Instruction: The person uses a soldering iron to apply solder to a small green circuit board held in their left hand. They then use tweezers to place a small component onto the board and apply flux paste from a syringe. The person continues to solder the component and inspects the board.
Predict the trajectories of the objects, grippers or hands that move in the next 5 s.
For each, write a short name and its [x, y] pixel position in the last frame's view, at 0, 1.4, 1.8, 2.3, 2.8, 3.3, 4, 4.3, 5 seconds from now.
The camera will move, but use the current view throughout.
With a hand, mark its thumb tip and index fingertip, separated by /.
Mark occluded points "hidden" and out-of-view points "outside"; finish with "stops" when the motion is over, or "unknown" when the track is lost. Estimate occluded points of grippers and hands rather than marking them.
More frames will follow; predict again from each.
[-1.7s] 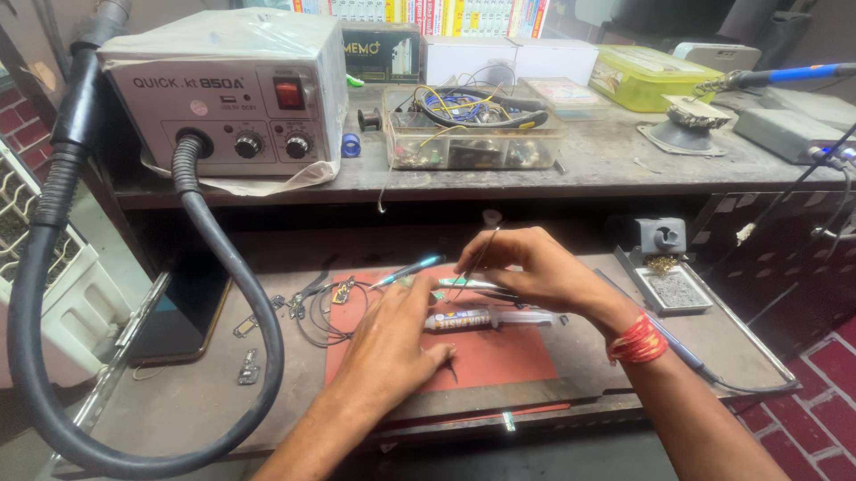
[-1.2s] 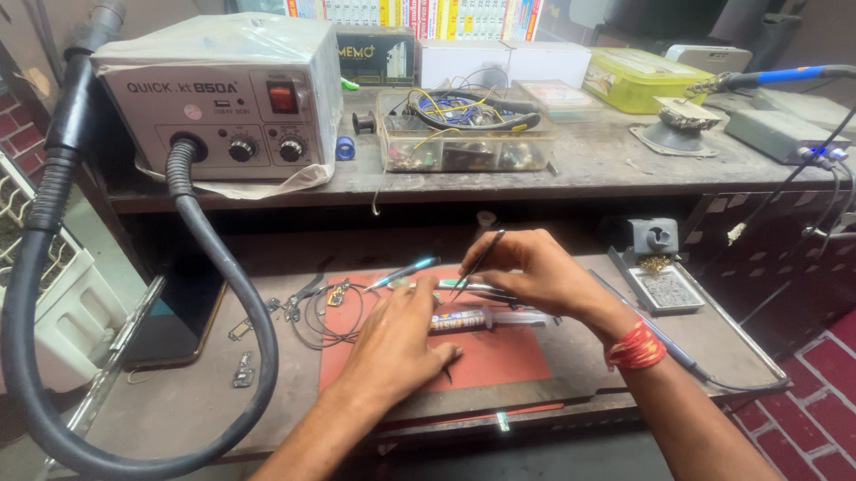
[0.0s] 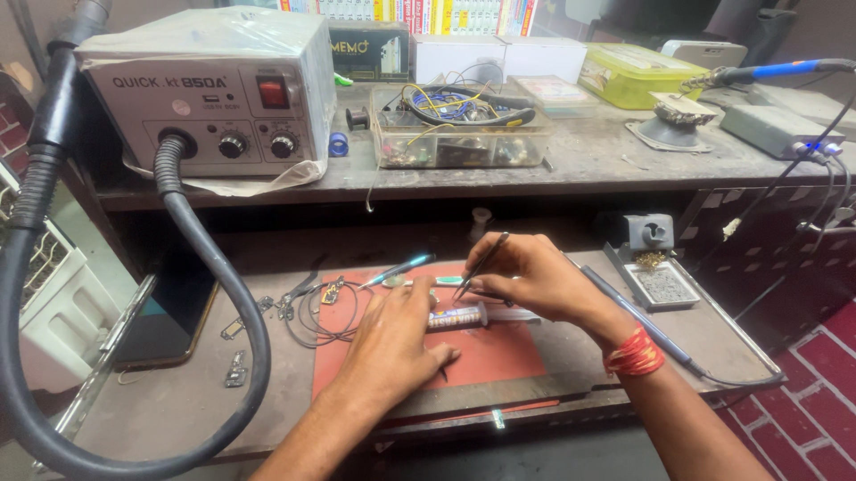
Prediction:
silver metal tweezers: [481, 265] [468, 262] [474, 260] [507, 255] [499, 261] [496, 263] [498, 269] stops
tiny silver component: hidden [436, 300] [438, 298] [468, 281] [477, 266] [475, 267] [478, 276] stops
left hand: [452, 356]/[432, 286] [453, 355]/[426, 297] [453, 355]/[428, 294] [459, 317]/[451, 273] [478, 282]/[474, 257] [468, 275]/[478, 269] [468, 279]/[476, 275] [467, 280]/[475, 280] [467, 284]/[472, 284]
right hand: [475, 280]/[473, 272] [465, 278]/[460, 269] [472, 277]/[467, 266] [508, 258]/[500, 257] [521, 254]/[516, 256] [517, 255]/[507, 259] [520, 263]/[511, 266] stops

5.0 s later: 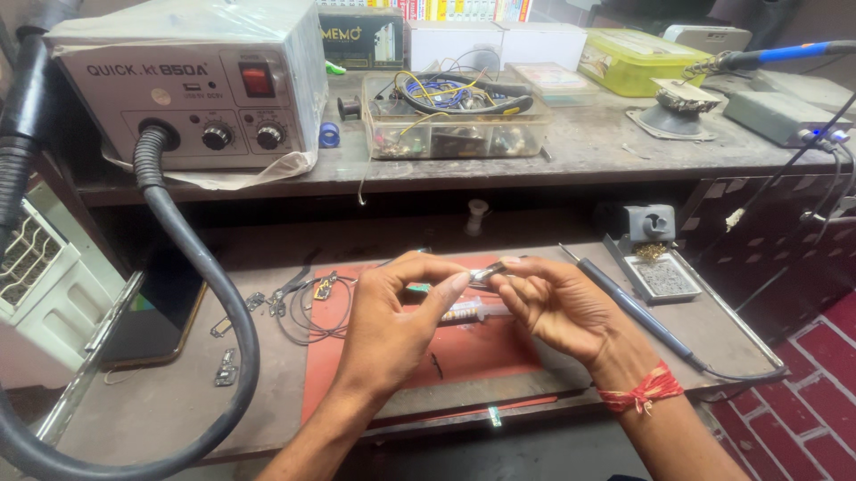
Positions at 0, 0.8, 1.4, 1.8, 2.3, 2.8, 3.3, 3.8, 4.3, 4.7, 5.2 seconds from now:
silver metal tweezers: [495, 267] [499, 266] [505, 263] [505, 264] [508, 265] [522, 267] [544, 300] [547, 324] [552, 322] [551, 332] [558, 340]
tiny silver component: [475, 275] [475, 277] [474, 279] [476, 281] [477, 282] [480, 294] [487, 355] [489, 377] [494, 374] [493, 382] [500, 386]
left hand: [463, 281]/[469, 281] [464, 282]/[470, 280] [463, 285]/[471, 277] [464, 287]/[475, 279] [464, 290]/[475, 280] [468, 307]/[480, 291] [462, 326]/[476, 306] [460, 341]/[471, 317] [455, 344]/[463, 331] [455, 358]/[454, 352] [458, 362]/[456, 361]
right hand: [515, 264]/[506, 263] [517, 263]/[509, 264] [520, 261]/[514, 262] [521, 262]/[513, 263] [520, 264]/[514, 262] [532, 266]/[524, 261] [539, 317]/[531, 305] [542, 345]/[531, 331] [546, 345]/[532, 332] [544, 356]/[535, 341] [548, 366]/[539, 349]

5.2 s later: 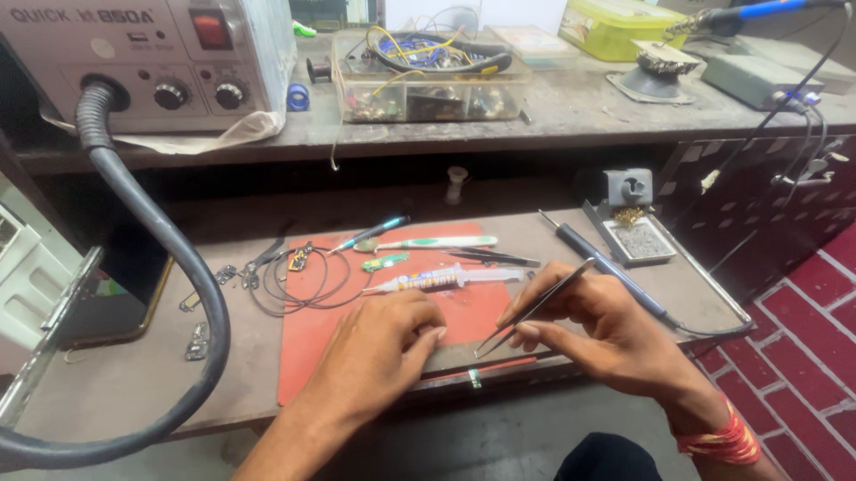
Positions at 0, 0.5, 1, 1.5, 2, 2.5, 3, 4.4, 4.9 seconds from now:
silver metal tweezers: [535, 306] [541, 313] [540, 311] [541, 316] [527, 326] [522, 325] [520, 329] [572, 335] [577, 334]
right hand: [524, 333]/[515, 317] [531, 340]/[521, 326] [531, 336]/[518, 322] [533, 340]/[517, 324] [516, 353]/[506, 339] [512, 351]/[502, 337] [511, 352]/[503, 339] [548, 358]/[548, 327] [548, 344]/[557, 321]

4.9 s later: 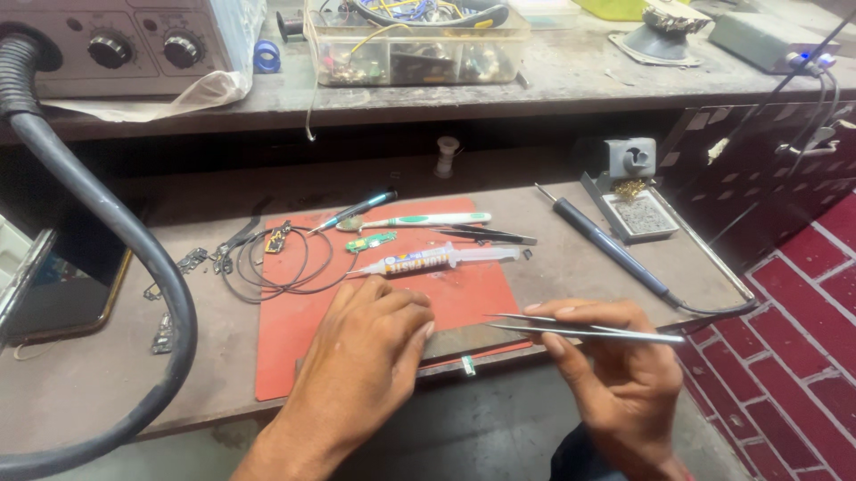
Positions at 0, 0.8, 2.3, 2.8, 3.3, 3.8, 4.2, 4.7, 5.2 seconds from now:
silver metal tweezers: [586, 330] [589, 391] [494, 412] [492, 411] [492, 412] [491, 412] [491, 413] [493, 414] [518, 411]
right hand: [553, 341]/[564, 315] [556, 384]/[581, 368] [493, 429]/[501, 430] [486, 430]/[493, 429] [485, 434]/[489, 431] [485, 434]/[487, 436] [485, 434]/[487, 435] [494, 439]/[497, 443] [516, 416]/[554, 419]

